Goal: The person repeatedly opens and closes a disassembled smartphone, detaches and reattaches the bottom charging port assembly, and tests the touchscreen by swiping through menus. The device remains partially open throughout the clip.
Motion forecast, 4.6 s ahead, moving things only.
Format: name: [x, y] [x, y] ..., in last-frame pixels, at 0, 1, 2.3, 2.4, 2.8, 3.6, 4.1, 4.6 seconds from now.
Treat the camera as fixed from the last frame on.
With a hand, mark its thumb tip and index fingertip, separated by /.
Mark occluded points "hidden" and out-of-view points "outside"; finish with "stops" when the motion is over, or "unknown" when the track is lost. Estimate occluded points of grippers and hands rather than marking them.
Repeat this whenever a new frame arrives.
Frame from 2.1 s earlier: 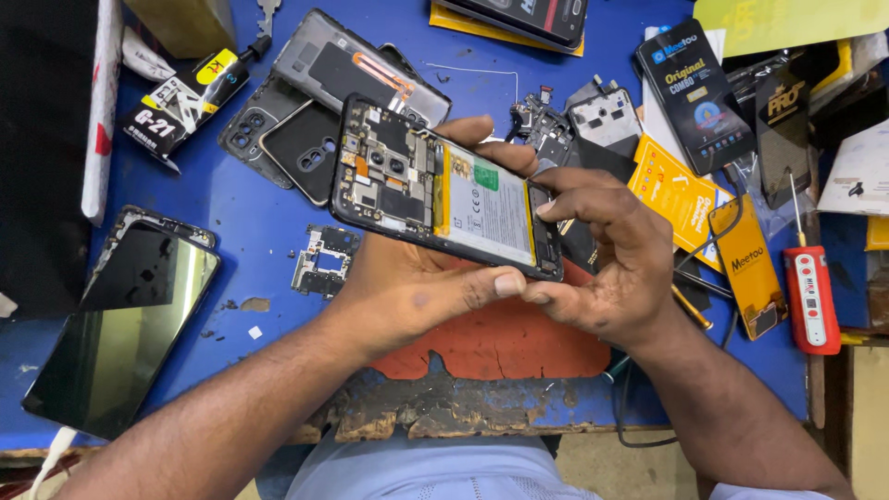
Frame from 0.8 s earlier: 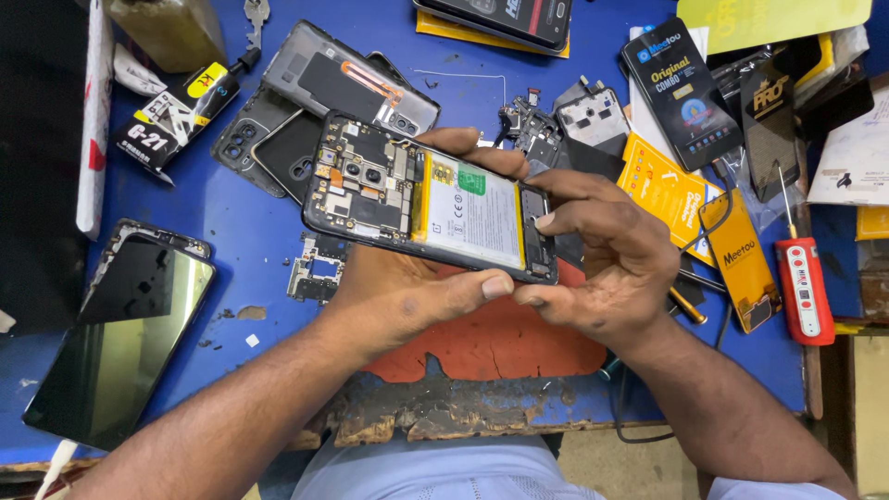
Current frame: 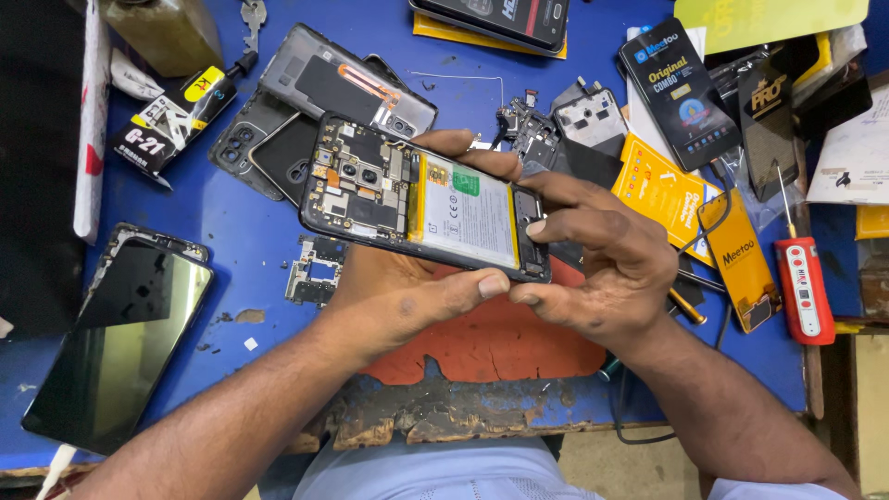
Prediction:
opened smartphone with exposed battery: [425, 199] [436, 200] [424, 193] [425, 193] [422, 191] [435, 189] [461, 148] [456, 148]
left hand: [500, 280]/[465, 137] [503, 279]/[470, 144] [494, 261]/[463, 141] [494, 261]/[461, 143] [492, 258]/[458, 140] [499, 260]/[462, 143] [490, 235]/[463, 155] [435, 180]/[463, 164]
right hand: [518, 300]/[541, 227] [515, 298]/[534, 215] [520, 290]/[539, 254] [521, 289]/[537, 253] [515, 283]/[535, 247] [511, 291]/[530, 229] [561, 220]/[547, 211] [563, 209]/[490, 191]

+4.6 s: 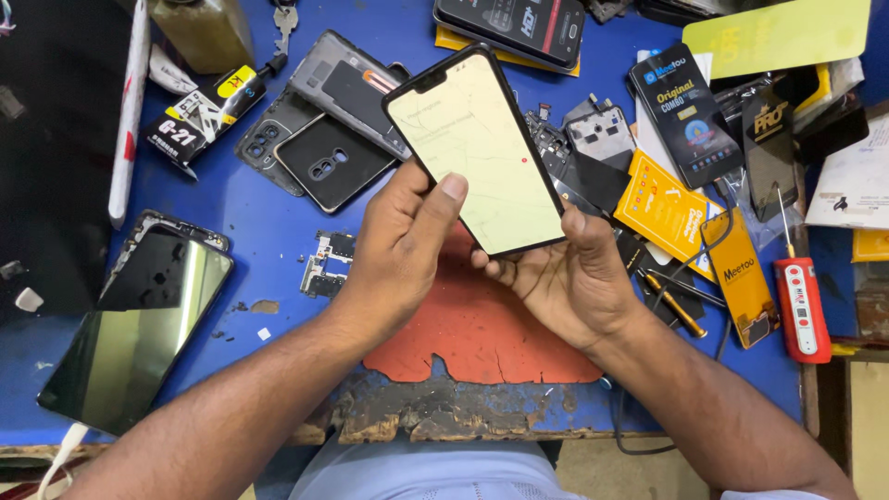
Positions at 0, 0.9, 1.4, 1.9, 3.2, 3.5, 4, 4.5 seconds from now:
opened smartphone with exposed battery: [476, 150] [480, 151] [456, 194] [444, 200] [472, 197] [467, 192] [470, 202] [475, 207]
left hand: [456, 178]/[482, 166] [475, 224]/[481, 167] [507, 270]/[488, 141] [497, 285]/[490, 131] [507, 279]/[481, 122] [502, 272]/[476, 124] [506, 286]/[484, 142] [512, 294]/[489, 150]
right hand: [576, 211]/[506, 193] [579, 210]/[501, 194] [519, 279]/[548, 243] [514, 297]/[554, 224] [520, 286]/[568, 189] [536, 292]/[587, 199] [528, 293]/[576, 217] [530, 296]/[575, 223]

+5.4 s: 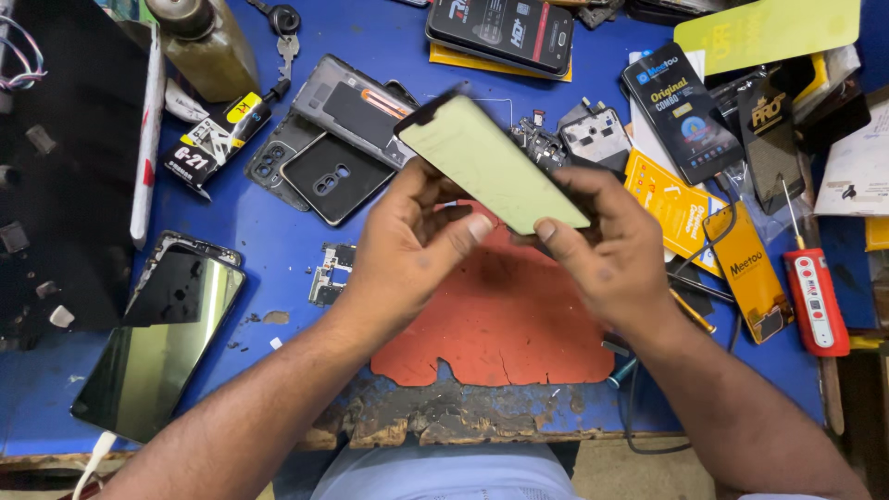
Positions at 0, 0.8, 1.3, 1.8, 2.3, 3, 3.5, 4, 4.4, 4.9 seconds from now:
opened smartphone with exposed battery: [489, 164] [498, 173] [497, 172] [496, 171] [498, 176] [506, 168] [504, 279] [472, 307] [466, 307] [473, 310]
left hand: [485, 221]/[473, 154] [465, 210]/[473, 187] [463, 210]/[471, 189] [459, 205]/[468, 166] [459, 212]/[469, 167] [471, 214]/[472, 164] [364, 129]/[360, 85] [346, 116]/[357, 101] [326, 109]/[354, 107] [281, 105]/[273, 193]
right hand: [543, 223]/[547, 173] [535, 249]/[522, 182] [549, 263]/[519, 180] [531, 272]/[518, 174] [515, 266]/[513, 184] [608, 196]/[520, 175] [547, 343]/[491, 260] [498, 372]/[452, 304] [494, 358]/[457, 294] [504, 344]/[478, 286]

